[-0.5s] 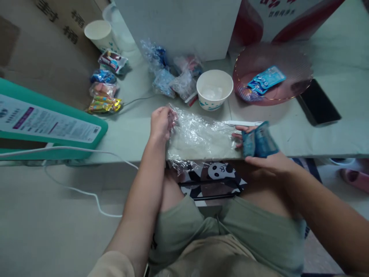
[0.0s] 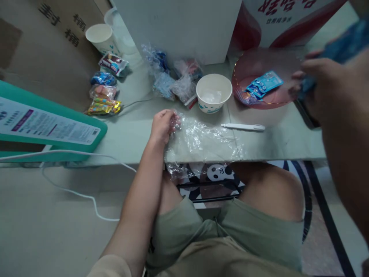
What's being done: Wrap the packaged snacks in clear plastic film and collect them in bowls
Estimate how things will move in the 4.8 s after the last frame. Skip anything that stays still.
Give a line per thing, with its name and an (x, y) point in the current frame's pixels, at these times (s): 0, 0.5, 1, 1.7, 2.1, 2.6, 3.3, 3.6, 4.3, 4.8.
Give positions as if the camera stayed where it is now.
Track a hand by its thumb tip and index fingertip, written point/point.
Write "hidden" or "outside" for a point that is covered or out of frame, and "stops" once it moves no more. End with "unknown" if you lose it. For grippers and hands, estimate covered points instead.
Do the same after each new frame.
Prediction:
blue snack packets: (337, 52) (264, 82) stops
clear plastic film sheet: (202, 142) (196, 143) (224, 135) (202, 142) (208, 130) (205, 143) (187, 151) (218, 125) (211, 135) (206, 142)
left hand: (174, 113)/(174, 116) (182, 115)/(181, 119) (193, 145)/(191, 121) (179, 115)/(176, 114) (174, 113)/(170, 115) (180, 120)/(175, 117) (179, 141)/(184, 116) (174, 108)/(193, 118) (200, 132)/(199, 134) (195, 128)/(189, 134)
right hand: (298, 60)/(288, 41) (218, 153)/(215, 129) (260, 114)/(257, 122) (236, 128)/(240, 118) (241, 129)/(244, 126) (254, 156)/(244, 164) (206, 166)/(202, 165) (210, 138)/(208, 137) (220, 135)/(214, 134) (215, 139)/(220, 116)

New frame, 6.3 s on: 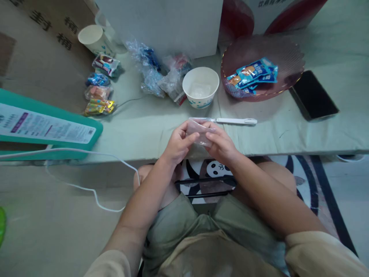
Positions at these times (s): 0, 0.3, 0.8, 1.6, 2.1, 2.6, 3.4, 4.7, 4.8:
clear plastic film sheet: (198, 129) (171, 108) (182, 97) (198, 81) stops
red-brown and silver snack packets: (172, 86) (172, 86) (175, 93) (179, 103) (178, 123) (187, 127) (177, 107) (193, 127) (192, 129)
clear plastic film sheet: (171, 84) (171, 84) (174, 91) (177, 102) (176, 123) (186, 128) (178, 107) (191, 123) (186, 122)
white utility knife: (235, 121) (235, 121) (235, 121) (235, 121) (235, 121) (242, 121) (223, 109) (237, 110) (237, 110)
left hand: (201, 131)/(202, 123) (176, 104)/(165, 109) (215, 89)/(216, 83) (175, 104)/(174, 104) (176, 125)/(162, 111) (186, 136)/(188, 125) (187, 119)/(172, 99) (188, 121)/(183, 120) (180, 117)/(180, 121)
right hand: (205, 131)/(203, 134) (222, 115)/(217, 120) (226, 106)/(219, 115) (197, 119)/(198, 125) (186, 133)/(190, 117) (209, 109)/(209, 118) (220, 118)/(219, 114) (215, 128)/(206, 113) (207, 135)/(195, 118)

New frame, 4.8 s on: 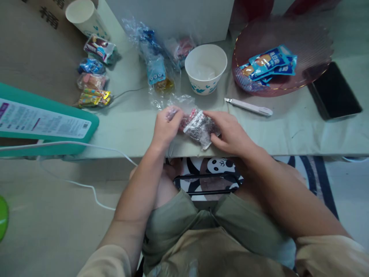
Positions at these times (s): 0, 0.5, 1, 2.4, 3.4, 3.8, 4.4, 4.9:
red-brown and silver snack packets: (197, 127) (212, 117) (211, 118) (208, 117) (234, 111) (246, 95) (269, 67) (269, 67)
clear plastic film sheet: (190, 119) (193, 114) (192, 115) (191, 126) (197, 128) (206, 127) (195, 131) (203, 124)
left hand: (184, 112)/(183, 117) (161, 112)/(160, 106) (181, 124)/(180, 126) (181, 127)/(176, 120) (166, 117)/(162, 115) (171, 118)/(167, 114) (165, 125)/(160, 113) (166, 110)/(167, 117)
right hand: (213, 134)/(200, 114) (264, 110)/(252, 111) (230, 121)/(225, 123) (207, 126)/(206, 100) (236, 113)/(227, 95) unknown

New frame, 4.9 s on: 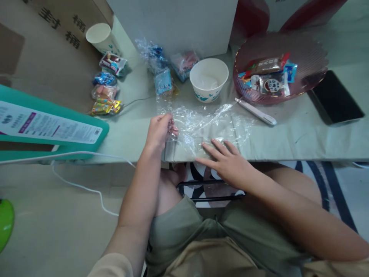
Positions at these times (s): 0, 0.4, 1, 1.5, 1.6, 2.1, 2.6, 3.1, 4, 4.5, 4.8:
clear plastic film sheet: (208, 129) (212, 136) (208, 133) (205, 126) (205, 126) (206, 130) (205, 126) (203, 133) (189, 167) (209, 128) (204, 141)
left hand: (173, 116)/(173, 123) (182, 130)/(179, 115) (173, 119)/(173, 119) (205, 163)/(207, 143) (195, 152)/(201, 144) (180, 135)/(179, 139) (173, 118)/(170, 120) (170, 136)/(168, 131) (176, 169)/(174, 145) (193, 131)/(199, 127) (193, 127)/(194, 125)
right hand: (217, 167)/(198, 159) (235, 161)/(233, 167) (249, 137)/(254, 136) (238, 120)/(237, 124) (239, 114)/(237, 115) (229, 133)/(230, 111) (242, 111)/(251, 98) (237, 115)/(241, 102) (200, 162)/(190, 138) (208, 131)/(211, 130) (219, 129)/(215, 121)

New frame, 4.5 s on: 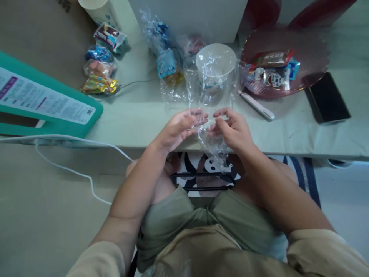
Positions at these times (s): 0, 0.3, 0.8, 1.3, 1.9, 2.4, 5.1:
clear plastic film sheet: (212, 115) (205, 129) (208, 129) (213, 119) (211, 121) (220, 104) (215, 62)
film-wrapped light blue and yellow snacks: (168, 67) (168, 67) (168, 67) (168, 67) (168, 67) (168, 67) (203, 103)
left hand: (198, 115)/(202, 114) (195, 114)/(197, 113) (191, 110)/(192, 114) (207, 117)/(205, 115) (194, 111)/(194, 114) (215, 110)/(212, 96) (206, 109)/(210, 106)
right hand: (211, 118)/(213, 119) (222, 117)/(218, 110) (228, 109)/(224, 100) (223, 115)/(224, 107) (230, 112)/(224, 118) (221, 110)/(224, 112) (203, 127)/(201, 124)

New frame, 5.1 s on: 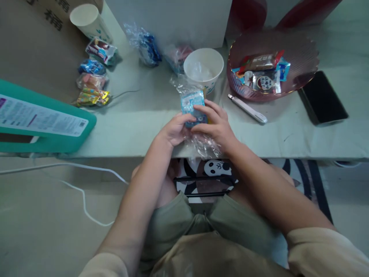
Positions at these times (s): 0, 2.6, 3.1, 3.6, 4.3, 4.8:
white utility knife: (248, 109) (202, 109) (208, 121) (232, 111) (237, 110) (237, 110)
film-wrapped light blue and yellow snacks: (194, 109) (192, 104) (158, 88) (176, 104) (201, 127) (199, 122)
left hand: (195, 116)/(200, 113) (197, 107)/(184, 110) (156, 89)/(146, 85) unknown
right hand: (192, 135)/(191, 132) (206, 120)/(202, 127) (211, 127)/(211, 136) (236, 117)/(235, 114) (216, 122)/(210, 113) (239, 118)/(243, 100)

